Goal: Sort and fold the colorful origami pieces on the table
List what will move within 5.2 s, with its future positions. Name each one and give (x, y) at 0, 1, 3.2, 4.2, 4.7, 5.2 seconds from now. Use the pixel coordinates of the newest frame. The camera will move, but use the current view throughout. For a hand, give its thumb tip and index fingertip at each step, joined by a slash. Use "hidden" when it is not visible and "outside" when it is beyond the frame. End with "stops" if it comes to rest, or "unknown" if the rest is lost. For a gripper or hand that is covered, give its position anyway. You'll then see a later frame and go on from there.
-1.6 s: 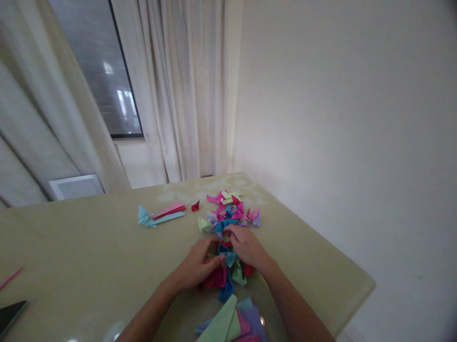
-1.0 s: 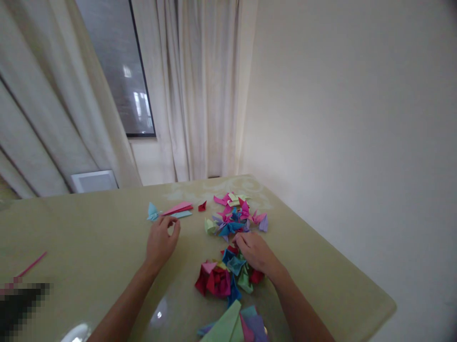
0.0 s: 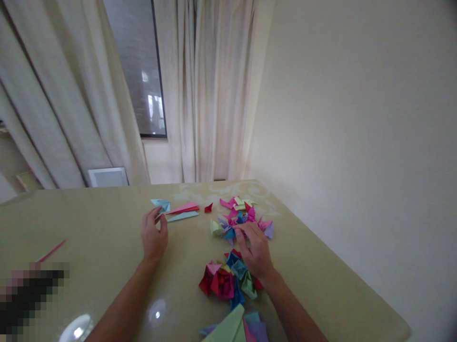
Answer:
light blue paper crane: (162, 206) (233, 200) hidden (234, 215) stops
pink paper airplane: (184, 207) (192, 206) (230, 212) outside outside outside
light green paper airplane: (229, 328) (229, 328) (229, 328) (223, 326) (199, 334) outside
left hand: (162, 215)/(161, 207) (199, 205)/(199, 201) (222, 226)/(219, 232) outside/(211, 337) outside outside
right hand: (238, 230)/(231, 231) (233, 202)/(232, 204) (242, 228)/(246, 198) outside outside outside

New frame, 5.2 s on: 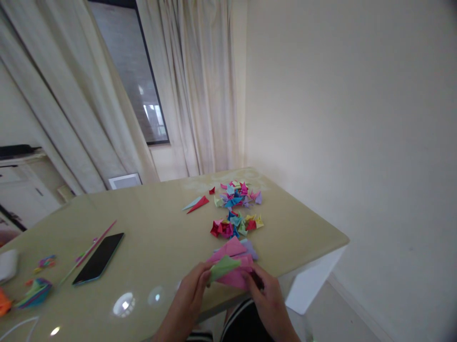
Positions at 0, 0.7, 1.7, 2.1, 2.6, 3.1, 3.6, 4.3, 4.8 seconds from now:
pink paper airplane: (233, 252) (231, 255) (231, 260) (234, 263) (235, 265) (239, 259) (241, 252) (242, 253) (235, 257)
light green paper airplane: (224, 268) (235, 286) (228, 272) (229, 277) (239, 277) (235, 261) (232, 249) hidden hidden
lavender paper airplane: (250, 249) (250, 249) (250, 249) (250, 249) (250, 249) (250, 249) (235, 241) (238, 247) (232, 251)
left hand: (210, 270)/(218, 272) (221, 282)/(227, 281) (216, 250)/(218, 252) (216, 268)/(218, 265) (217, 272)/(219, 269) (221, 271)/(230, 268) (229, 256)/(225, 241) (223, 264)/(230, 254) (220, 263)/(224, 257)
right hand: (242, 270)/(239, 273) (248, 280)/(238, 275) (241, 279)/(235, 276) (243, 277)/(237, 274) (246, 277)/(244, 261) (249, 268)/(252, 251) (248, 254)/(248, 240) (246, 261)/(246, 239) (230, 263)/(237, 238)

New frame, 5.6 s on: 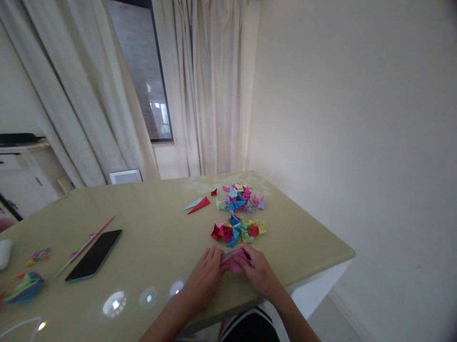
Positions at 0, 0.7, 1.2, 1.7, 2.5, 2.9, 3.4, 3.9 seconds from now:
pink paper airplane: (234, 262) (225, 254) (226, 258) (228, 258) (216, 260) hidden hidden hidden
red paper airplane: (201, 204) (202, 203) (198, 213) (209, 204) (217, 248) (219, 255) (220, 255) hidden
light blue paper airplane: (194, 203) (194, 203) (194, 203) (194, 203) (197, 201) (198, 212) (226, 245) (231, 251)
left hand: (220, 265)/(225, 262) (200, 216)/(201, 211) (195, 220)/(196, 217) (206, 212)/(206, 213) (197, 210)/(196, 206) (190, 218)/(194, 215) (213, 265)/(221, 253) (219, 273)/(231, 249)
right hand: (236, 257)/(233, 257) (233, 267)/(227, 251) (232, 274)/(227, 249) (232, 274)/(228, 246) (228, 262)/(226, 255) (232, 262)/(224, 259) (234, 264)/(232, 268) (230, 264)/(229, 263)

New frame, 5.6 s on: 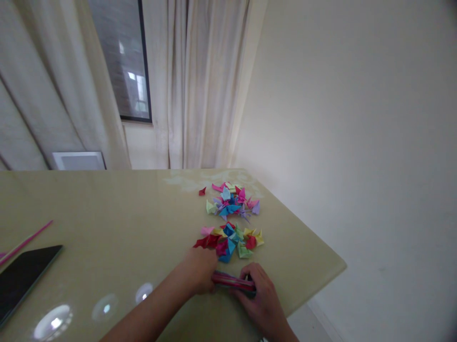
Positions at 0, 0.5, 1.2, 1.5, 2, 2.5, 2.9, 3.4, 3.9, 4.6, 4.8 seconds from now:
pink paper airplane: (232, 281) (230, 280) (229, 279) (231, 278) (231, 278) (228, 280) (223, 280) (226, 278) (226, 284) hidden hidden
red paper airplane: (232, 283) (230, 283) (228, 282) (229, 281) (229, 281) (227, 283) (224, 284) hidden hidden hidden (198, 296)
light blue paper airplane: (232, 287) (230, 287) (230, 287) (232, 286) (233, 286) (235, 290) (237, 294) (243, 299) (244, 306) (231, 283) (220, 284)
right hand: (237, 285)/(241, 283) (235, 288)/(237, 278) (233, 285)/(237, 279) (234, 285)/(237, 280) (233, 286)/(236, 277) (233, 287)/(233, 281) (233, 287)/(232, 276) (232, 288)/(229, 280) (231, 294)/(226, 286) (225, 306)/(220, 288) (217, 297)/(220, 288)

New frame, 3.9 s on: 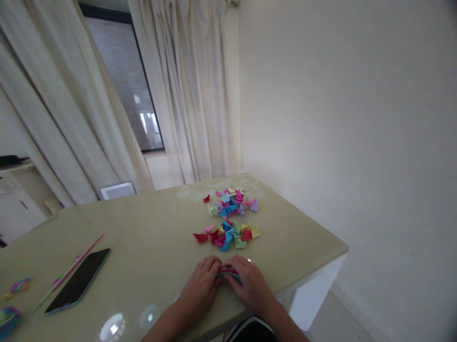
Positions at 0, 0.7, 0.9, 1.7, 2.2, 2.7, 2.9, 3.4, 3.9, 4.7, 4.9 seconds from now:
light blue paper crane: (226, 198) (226, 198) (226, 198) (226, 198) (226, 198) (226, 198) (226, 198) (226, 198) (227, 199) (205, 206) hidden
pink paper airplane: (226, 271) hidden hidden (211, 278) (214, 276) (214, 276) (214, 276) (232, 276) hidden hidden hidden
red paper airplane: hidden hidden (204, 282) (208, 270) (211, 265) (211, 265) (211, 265) (224, 271) (197, 267) (200, 252) hidden
light blue paper airplane: (227, 276) (218, 260) (213, 263) (213, 249) (220, 252) (220, 252) (220, 252) (229, 257) (233, 251) (239, 245) (226, 234)
bunch of colorful origami flowers: (228, 234) (228, 234) (228, 234) (228, 234) (227, 236) (228, 233) (226, 234) (227, 231) (229, 232) (225, 232) (229, 223)
bunch of colorful paper cranes: (232, 202) (232, 202) (232, 202) (232, 202) (232, 202) (232, 202) (232, 202) (232, 202) (232, 206) (212, 208) (206, 209)
left hand: (222, 278)/(226, 271) (220, 280)/(217, 272) (216, 247)/(208, 253) (199, 202)/(199, 199) (209, 243)/(210, 225) (218, 232)/(217, 220) (208, 225)/(207, 222) (239, 290)/(237, 259) (239, 264)/(238, 253) (242, 251)/(245, 233) (237, 232)/(234, 210)
right hand: (227, 276)/(222, 269) (226, 289)/(219, 273) (222, 283)/(222, 275) (217, 283)/(220, 264) (242, 240)/(244, 228) (232, 239)/(235, 222) (232, 238)/(234, 221) (243, 217)/(244, 206) (223, 189)/(227, 190) unknown

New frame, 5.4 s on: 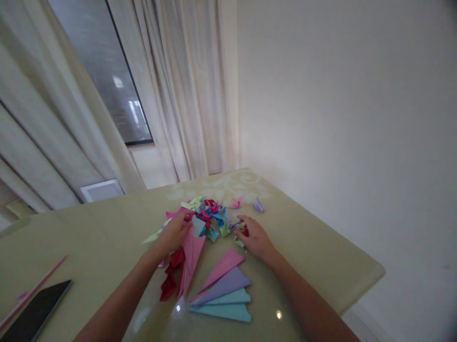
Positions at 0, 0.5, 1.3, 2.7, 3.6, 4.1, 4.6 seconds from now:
pink paper airplane: (191, 258) (218, 252) hidden hidden hidden hidden hidden
light blue paper airplane: (199, 226) (214, 227) (209, 225) (183, 251) (174, 267) (169, 276) (150, 260)
lavender paper airplane: (226, 285) (226, 285) (221, 242) (198, 234) (202, 242) (196, 241) (207, 202)
bunch of colorful origami flowers: (216, 226) (209, 232) (207, 226) (188, 235) (184, 240) (188, 241) (181, 244)
bunch of colorful paper cranes: (201, 213) (196, 215) (196, 213) (180, 209) (161, 232) (176, 223) (183, 215)
left hand: (190, 222)/(192, 217) (205, 250)/(213, 235) (197, 256)/(205, 254) (181, 272)/(185, 226) (196, 253)/(197, 227) (177, 252)/(181, 226) (162, 230)/(153, 207)
right hand: (236, 233)/(235, 217) (225, 241)/(224, 221) (229, 228)/(228, 216) (187, 219)/(189, 214) (167, 216)/(177, 226) (203, 259)/(197, 226) (207, 212)/(207, 205)

